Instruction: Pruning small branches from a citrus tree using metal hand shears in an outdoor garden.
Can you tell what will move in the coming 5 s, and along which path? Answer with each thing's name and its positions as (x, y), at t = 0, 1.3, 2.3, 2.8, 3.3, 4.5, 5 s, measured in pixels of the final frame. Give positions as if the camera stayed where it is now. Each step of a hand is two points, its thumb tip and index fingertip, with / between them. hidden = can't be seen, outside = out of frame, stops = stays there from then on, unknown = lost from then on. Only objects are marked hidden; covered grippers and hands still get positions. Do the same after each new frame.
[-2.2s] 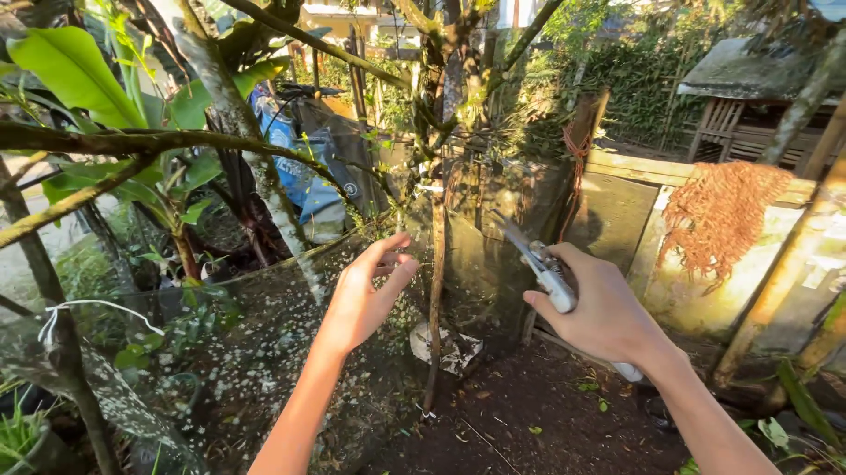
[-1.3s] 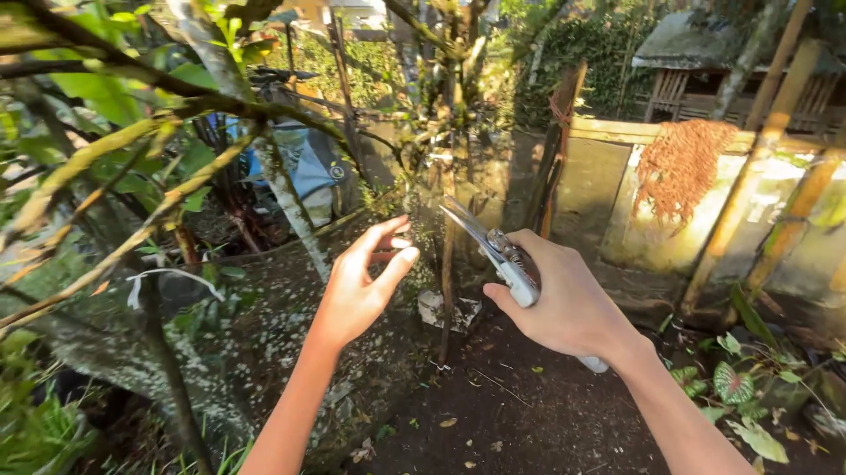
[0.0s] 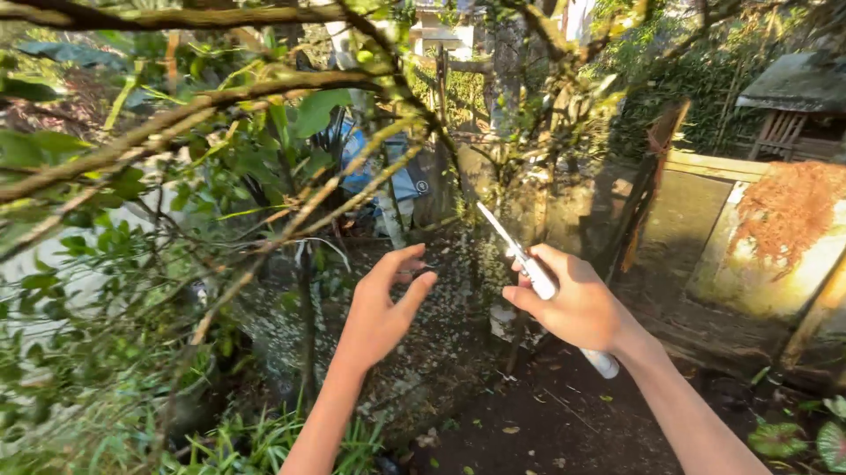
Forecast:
metal pruning shears: (535, 273) (447, 324) (456, 343) (388, 326) (384, 305) (284, 242) (300, 217)
left hand: (432, 277)/(420, 245) (313, 304)/(294, 267) (302, 307)/(261, 246) (159, 238)/(147, 197) (133, 233)/(174, 212) (101, 250)/(120, 210) (101, 233)/(130, 213)
right hand: (508, 294)/(522, 282) (414, 346)/(434, 325) (419, 365)/(439, 345) (346, 346)/(377, 324) (345, 321)/(370, 299) (251, 272)/(267, 266) (271, 243)/(282, 242)

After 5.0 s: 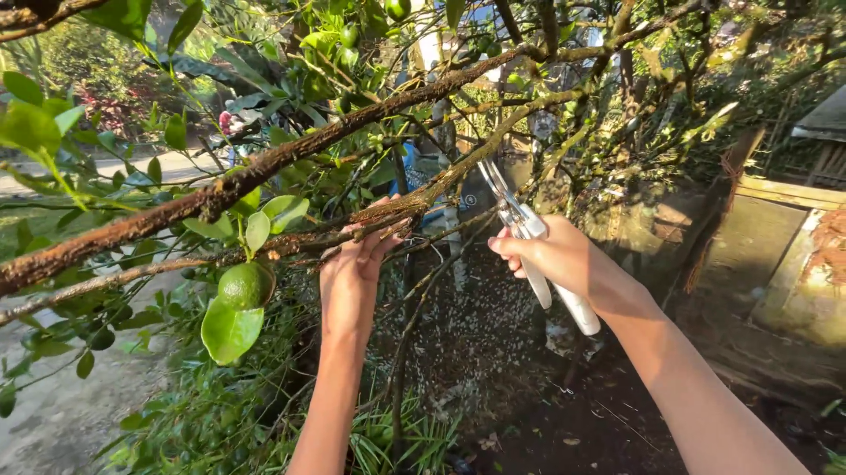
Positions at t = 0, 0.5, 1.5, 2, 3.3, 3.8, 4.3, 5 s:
metal pruning shears: (527, 227) (534, 219) (577, 201) (569, 145) (532, 145) (517, 134) (520, 160) (533, 152)
long brown bare branch: (278, 158) (278, 158) (278, 158) (278, 158) (272, 186) (276, 210) (272, 193) (273, 195)
left hand: (353, 231)/(374, 215) (396, 222)/(415, 200) (462, 226)/(430, 155) (454, 131)/(427, 72) (382, 120)/(401, 108) (382, 128)/(395, 113) (382, 128)/(396, 118) (387, 124)/(406, 112)
right hand: (499, 249)/(502, 249) (506, 236)/(513, 240) (534, 220)/(539, 226) (529, 175)/(535, 188) (510, 175)/(514, 183) (494, 161)/(524, 191) (509, 168)/(511, 172) (520, 166)/(518, 163)

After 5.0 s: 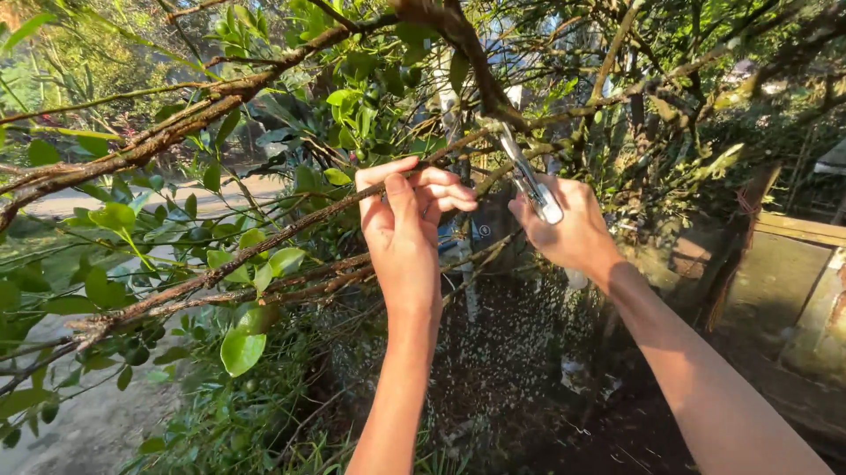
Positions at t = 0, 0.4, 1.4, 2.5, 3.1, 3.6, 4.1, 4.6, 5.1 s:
metal pruning shears: (539, 198) (540, 189) (545, 201) (564, 221) (681, 333) (802, 415) (824, 346) (755, 312) (654, 212)
long brown bare branch: (284, 235) (292, 253) (282, 197) (266, 187) (308, 191) (476, 114) (482, 99) (554, 56) (684, 35)
left hand: (391, 176)/(410, 164) (401, 176)/(413, 170) (362, 165)/(389, 150) (370, 162)/(403, 151) (506, 222)/(507, 227) (571, 285)/(583, 310) (629, 234)/(654, 267) (614, 155)/(602, 118) (657, 107)/(669, 65)
right hand: (526, 211)/(525, 208) (508, 212)/(539, 233) (523, 206)/(535, 209) (545, 225)/(562, 217) (642, 337)/(664, 313) (722, 411)/(737, 392) (755, 357)/(767, 347) (702, 329)/(704, 343) (628, 221)/(614, 220)

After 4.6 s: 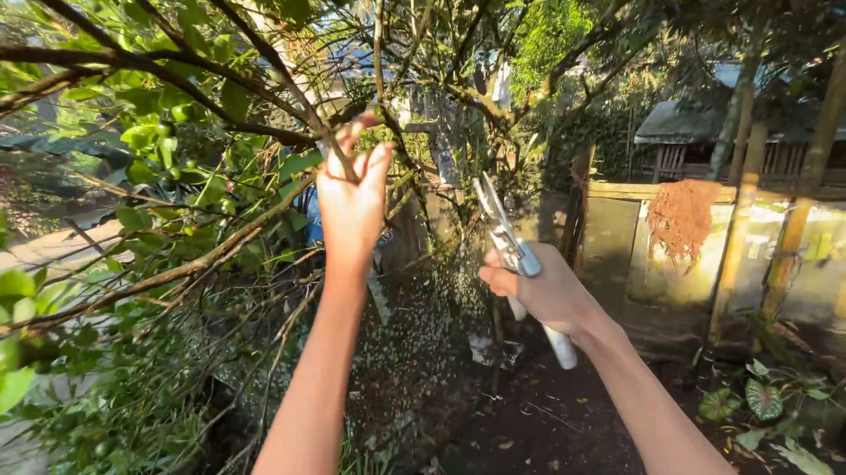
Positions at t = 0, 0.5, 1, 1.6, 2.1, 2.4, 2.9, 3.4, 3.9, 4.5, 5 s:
metal pruning shears: (516, 253) (454, 191) (421, 153) (410, 144) (405, 149) (401, 154) (398, 162) (403, 146) (404, 141) (387, 152) (381, 166)
long brown bare branch: (284, 77) (382, 52) (353, 46) (316, 65) (341, 25) (334, 42) (317, 64) (263, 95) (280, 139) (295, 139) (303, 136)
short thin bare twig: hidden (451, 46) (427, 38) (400, 45) (388, 11) (375, 13) (356, 59) (327, 74) (309, 108) (326, 120) (333, 119)
left hand: (385, 149)/(371, 121) (413, 107)/(414, 74) (402, 110)/(400, 75) (409, 129)/(386, 83) (406, 97)/(384, 94) (382, 115)/(366, 106) (377, 120)/(369, 123) (370, 130)/(366, 136) (369, 141)/(368, 146) (357, 131)/(353, 145) (352, 125)/(347, 150)
right hand: (483, 275)/(491, 286) (435, 201)/(428, 202) (412, 158)/(391, 169) (408, 148)/(388, 159) (389, 162)/(395, 173) (387, 169)/(395, 178) (386, 171)/(384, 185) (410, 152)/(417, 162) (400, 148)/(401, 174) (378, 179)/(381, 183) (367, 185)/(371, 193)

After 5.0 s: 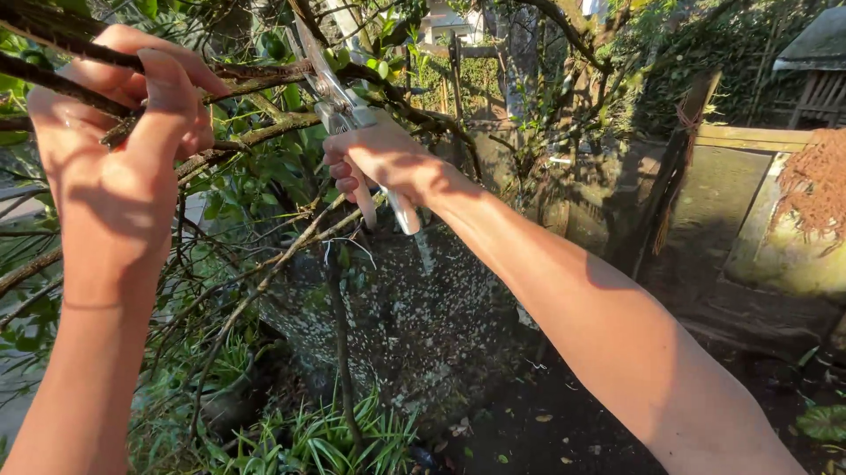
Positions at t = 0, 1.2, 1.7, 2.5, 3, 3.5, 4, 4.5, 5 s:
metal pruning shears: (346, 119) (387, 88) (459, 162) (694, 169) (747, 114) (792, 109) (817, 128) (827, 144) (795, 172)
long brown bare branch: (53, 82) hidden outside (176, 93) (439, 64) (565, 60) (736, 33) (782, 42) (840, 98)
short thin bare twig: (73, 44) hidden outside (229, 56) (490, 45) (633, 52) (792, 29) (832, 37) (825, 78)
forked brown twig: (238, 75) hidden (216, 140) (395, 188) (565, 168) (638, 182) (743, 202) hidden hidden
left hand: (176, 56)/(195, 105) (144, 57)/(159, 105) (51, 83)/(166, 133) (296, 104)/(304, 129) (524, 92)/(535, 135) (639, 124)/(648, 147) (778, 112)/(773, 117) (834, 123)/(815, 122) outside/(824, 176)
right hand: (326, 146)/(333, 159) (380, 109)/(374, 90) (435, 190)/(451, 207) (647, 192)/(645, 211) (709, 118)/(690, 159) (771, 110)/(715, 139) outside/(788, 166) (810, 172)/(789, 186) (777, 197)/(772, 200)

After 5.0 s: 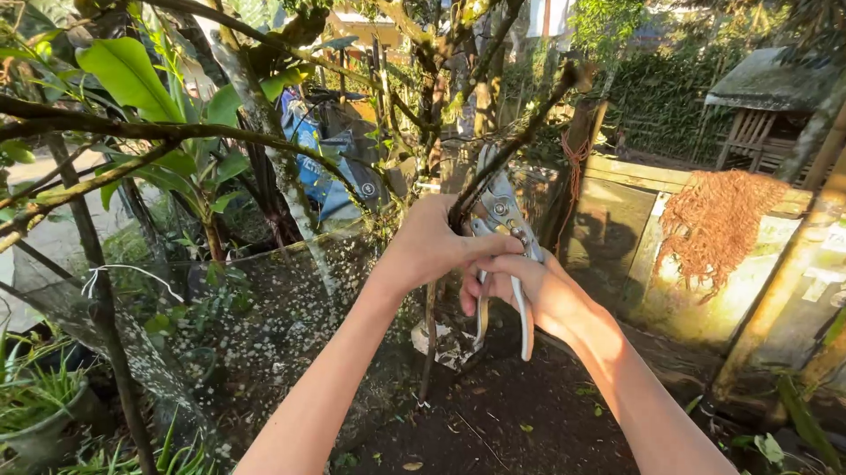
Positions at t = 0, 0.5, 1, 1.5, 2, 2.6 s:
metal pruning shears: (502, 231) (484, 245) (471, 250) (471, 251) (508, 257) (594, 266)
long brown bare branch: (509, 148) (506, 194) (492, 210) (465, 206) (373, 188) (490, 179)
short thin bare twig: (506, 120) (523, 162) (507, 182) (500, 158) (506, 179) (512, 199)
left hand: (514, 244)/(508, 243) (495, 254)/(477, 254) (477, 260)/(463, 251) (464, 258)/(459, 256) (420, 230)/(430, 253) (499, 257)/(486, 263)
right hand: (483, 260)/(478, 264) (470, 268)/(467, 265) (451, 279)/(453, 280) (450, 270)/(438, 260) (493, 275)/(477, 259) (574, 283)/(555, 278)

